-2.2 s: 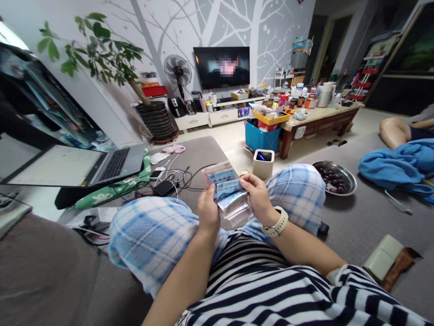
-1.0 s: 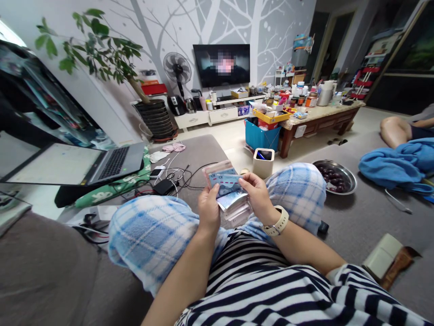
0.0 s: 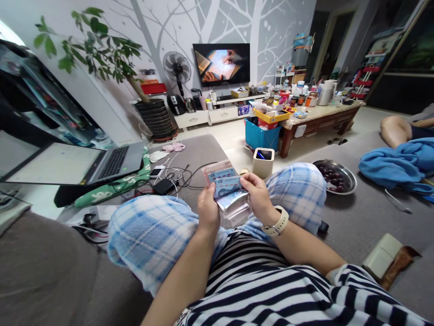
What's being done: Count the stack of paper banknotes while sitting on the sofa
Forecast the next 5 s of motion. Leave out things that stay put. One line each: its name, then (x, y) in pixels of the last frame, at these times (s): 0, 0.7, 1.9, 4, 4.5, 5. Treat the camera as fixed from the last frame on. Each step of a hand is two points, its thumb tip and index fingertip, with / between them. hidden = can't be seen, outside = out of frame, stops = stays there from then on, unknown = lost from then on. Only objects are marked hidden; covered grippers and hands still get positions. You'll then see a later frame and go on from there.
right hand: (241, 179)/(242, 184) (240, 180)/(242, 185) (239, 180)/(242, 181) (282, 192)/(247, 184) unknown

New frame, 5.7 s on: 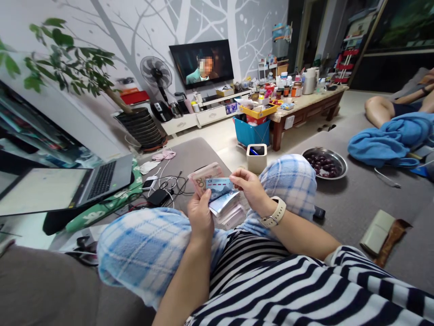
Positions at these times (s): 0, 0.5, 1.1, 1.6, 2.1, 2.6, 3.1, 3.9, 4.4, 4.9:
left hand: (212, 189)/(209, 182) (203, 187)/(208, 188) (202, 188)/(205, 189) (202, 187)/(205, 187) (202, 187)/(205, 188) (202, 187)/(205, 188) (202, 187)/(204, 189) (202, 187)/(206, 190) (206, 187)/(208, 183) (211, 187)/(211, 184)

